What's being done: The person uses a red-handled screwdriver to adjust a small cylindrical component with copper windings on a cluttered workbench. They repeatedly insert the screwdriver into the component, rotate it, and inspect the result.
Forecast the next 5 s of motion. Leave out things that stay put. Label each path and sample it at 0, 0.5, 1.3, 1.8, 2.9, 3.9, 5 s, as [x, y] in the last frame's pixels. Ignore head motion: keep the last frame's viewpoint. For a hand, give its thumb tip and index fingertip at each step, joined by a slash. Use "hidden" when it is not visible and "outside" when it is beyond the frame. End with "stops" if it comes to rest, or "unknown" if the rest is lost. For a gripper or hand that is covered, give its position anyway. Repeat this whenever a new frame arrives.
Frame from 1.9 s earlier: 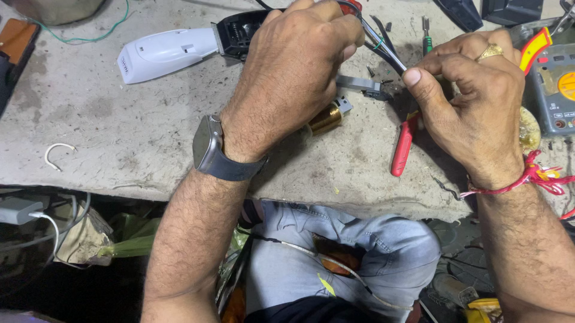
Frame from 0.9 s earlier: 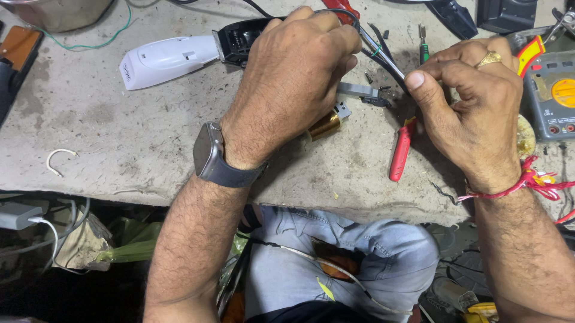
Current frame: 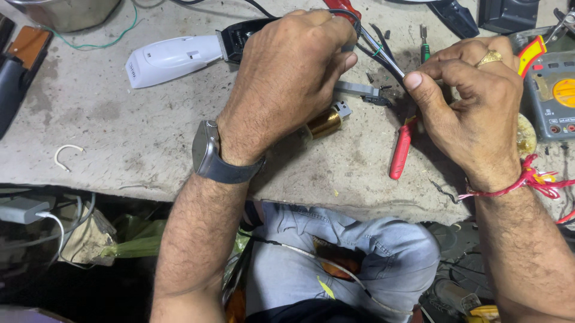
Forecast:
copper-wound coil with metal core: [325, 122] [325, 122] [327, 146] [325, 145] [340, 146] [332, 155] [337, 158]
red-handled screwdriver tool: [402, 145] [402, 145] [402, 145] [402, 145] [402, 145] [402, 145] [500, 126]
left hand: [353, 59]/[342, 46] [322, 161]/[289, 109] [332, 171]/[318, 131] [327, 166]/[311, 136] [349, 167]/[337, 131] [336, 168]/[345, 133] [334, 165]/[348, 142]
right hand: [420, 85]/[425, 85] [427, 98]/[433, 88] [357, 133]/[356, 125] [353, 147]/[357, 133] [371, 137]/[362, 114] [390, 123]/[374, 117] [422, 143]/[437, 143]

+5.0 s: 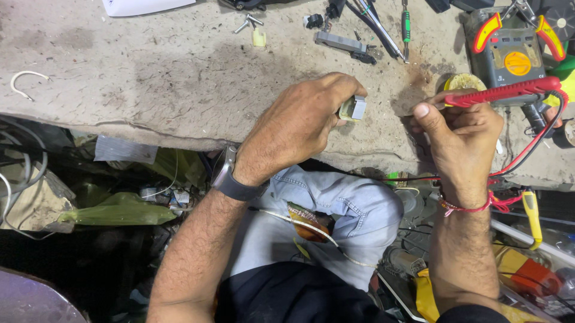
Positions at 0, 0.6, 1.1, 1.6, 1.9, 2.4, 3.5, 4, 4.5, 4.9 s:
red-handled screwdriver tool: [490, 95] [461, 149] [448, 152] [459, 134] [460, 121] [461, 108] [469, 145] [467, 132] [465, 124] [468, 111]
left hand: [338, 115]/[360, 92] [338, 114]/[360, 90] [332, 110]/[359, 92] [330, 110]/[359, 95] [332, 109]/[360, 93] [331, 108]/[360, 96] [334, 111]/[354, 93] [344, 119]/[350, 94] [350, 118]/[349, 91] [351, 125]/[349, 91]
right hand: [418, 103]/[431, 104] [391, 131]/[407, 128] [384, 131]/[405, 127] [388, 124]/[403, 125] [392, 120]/[409, 122] [394, 116]/[401, 118] [402, 131]/[421, 130] [404, 124]/[423, 124] [400, 122]/[422, 119] [395, 109]/[413, 108]

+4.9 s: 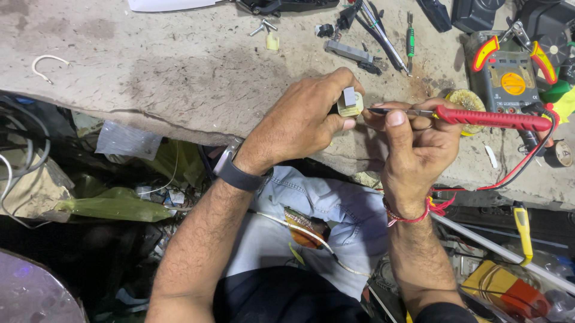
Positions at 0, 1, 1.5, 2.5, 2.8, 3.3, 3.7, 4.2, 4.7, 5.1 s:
copper-wound coil with metal core: [349, 101] [351, 109] [351, 108] [353, 110] [352, 112] stops
red-handled screwdriver tool: [464, 117] [459, 130] [460, 128] [459, 135] [458, 138] [461, 132] [456, 142] [451, 147] [458, 131] [455, 131]
left hand: [356, 125]/[356, 93] [352, 122]/[357, 99] [351, 118]/[356, 99] [346, 116]/[360, 100] [343, 120]/[358, 104] [346, 119]/[353, 104] [348, 122]/[351, 106] [348, 119]/[353, 103] [345, 123]/[354, 104] [350, 123]/[352, 104]
right hand: [397, 113]/[413, 113] [384, 122]/[409, 123] [385, 120]/[412, 120] [386, 123]/[411, 125] [384, 125]/[409, 127] [389, 126]/[414, 124] [384, 127]/[409, 127] [383, 127]/[408, 128] [388, 126]/[412, 125] [384, 126]/[408, 126]

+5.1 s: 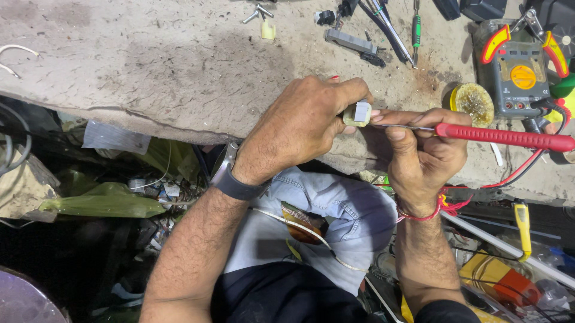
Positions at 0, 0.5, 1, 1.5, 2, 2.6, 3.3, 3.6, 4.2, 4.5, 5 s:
copper-wound coil with metal core: [358, 114] [357, 112] [377, 122] [381, 126] [375, 127] [372, 131] [370, 132] [373, 130] stops
red-handled screwdriver tool: [473, 133] [473, 135] [499, 119] [490, 139] [433, 183] [419, 189] [402, 195] [394, 195] [406, 194] [407, 193] [472, 186]
left hand: [358, 122]/[361, 102] [352, 121]/[364, 101] [384, 137]/[382, 97] [390, 142]/[389, 102] [380, 134]/[380, 98] [358, 134]/[380, 102] [357, 137]/[373, 103] [355, 137]/[377, 100] [353, 131]/[373, 102] [360, 133]/[375, 101] [366, 134]/[381, 101]
right hand: [394, 126]/[420, 126] [395, 127]/[423, 126] [438, 112]/[454, 109] [428, 121]/[448, 123] [401, 145]/[416, 150] [390, 145]/[405, 149] [377, 151]/[397, 153] [377, 146]/[396, 153] [379, 150]/[398, 152] [379, 149]/[396, 147] [441, 155]/[441, 142]

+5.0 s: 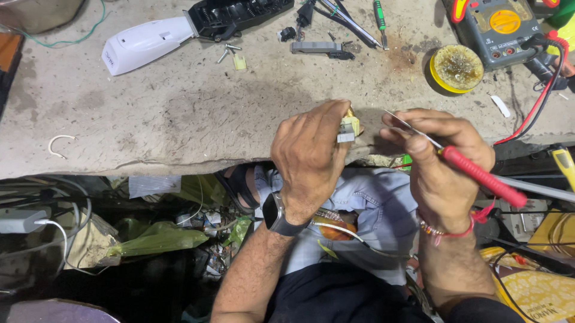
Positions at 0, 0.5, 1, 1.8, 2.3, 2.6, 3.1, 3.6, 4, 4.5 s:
red-handled screwdriver tool: [459, 161] [451, 92] [452, 88] [419, 62] [411, 61] [428, 65] [449, 89] [439, 95] [434, 96] [429, 92]
left hand: [346, 134]/[344, 101] [328, 133]/[338, 101] [331, 135]/[339, 104] [331, 132]/[341, 106] [331, 132]/[345, 108] [332, 133]/[345, 109] [331, 135]/[340, 107] stops
right hand: [415, 138]/[417, 123] [389, 111]/[408, 98] [383, 109]/[409, 94] [373, 109]/[387, 85] [377, 108]/[382, 85] [391, 105]/[402, 85] [386, 113]/[406, 102] [385, 116]/[401, 108] [383, 120]/[399, 112] [384, 123]/[394, 107]

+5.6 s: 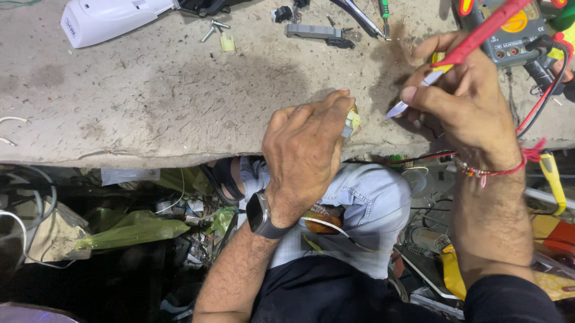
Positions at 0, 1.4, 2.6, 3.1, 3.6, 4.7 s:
copper-wound coil with metal core: [351, 121] [350, 120] [337, 119] [328, 111] [326, 104] [315, 112]
red-handled screwdriver tool: [458, 54] [399, 55] [404, 52] [408, 54] [411, 52] [415, 49]
left hand: [334, 128]/[348, 99] [333, 127]/[345, 95] [351, 133]/[332, 103] [324, 130]/[312, 94] [319, 130]/[310, 87] [305, 126]/[306, 89]
right hand: [411, 92]/[420, 56] [362, 123]/[369, 113] [392, 69]/[419, 45] [411, 71]/[433, 52] [419, 81]/[437, 58] [418, 81]/[437, 61]

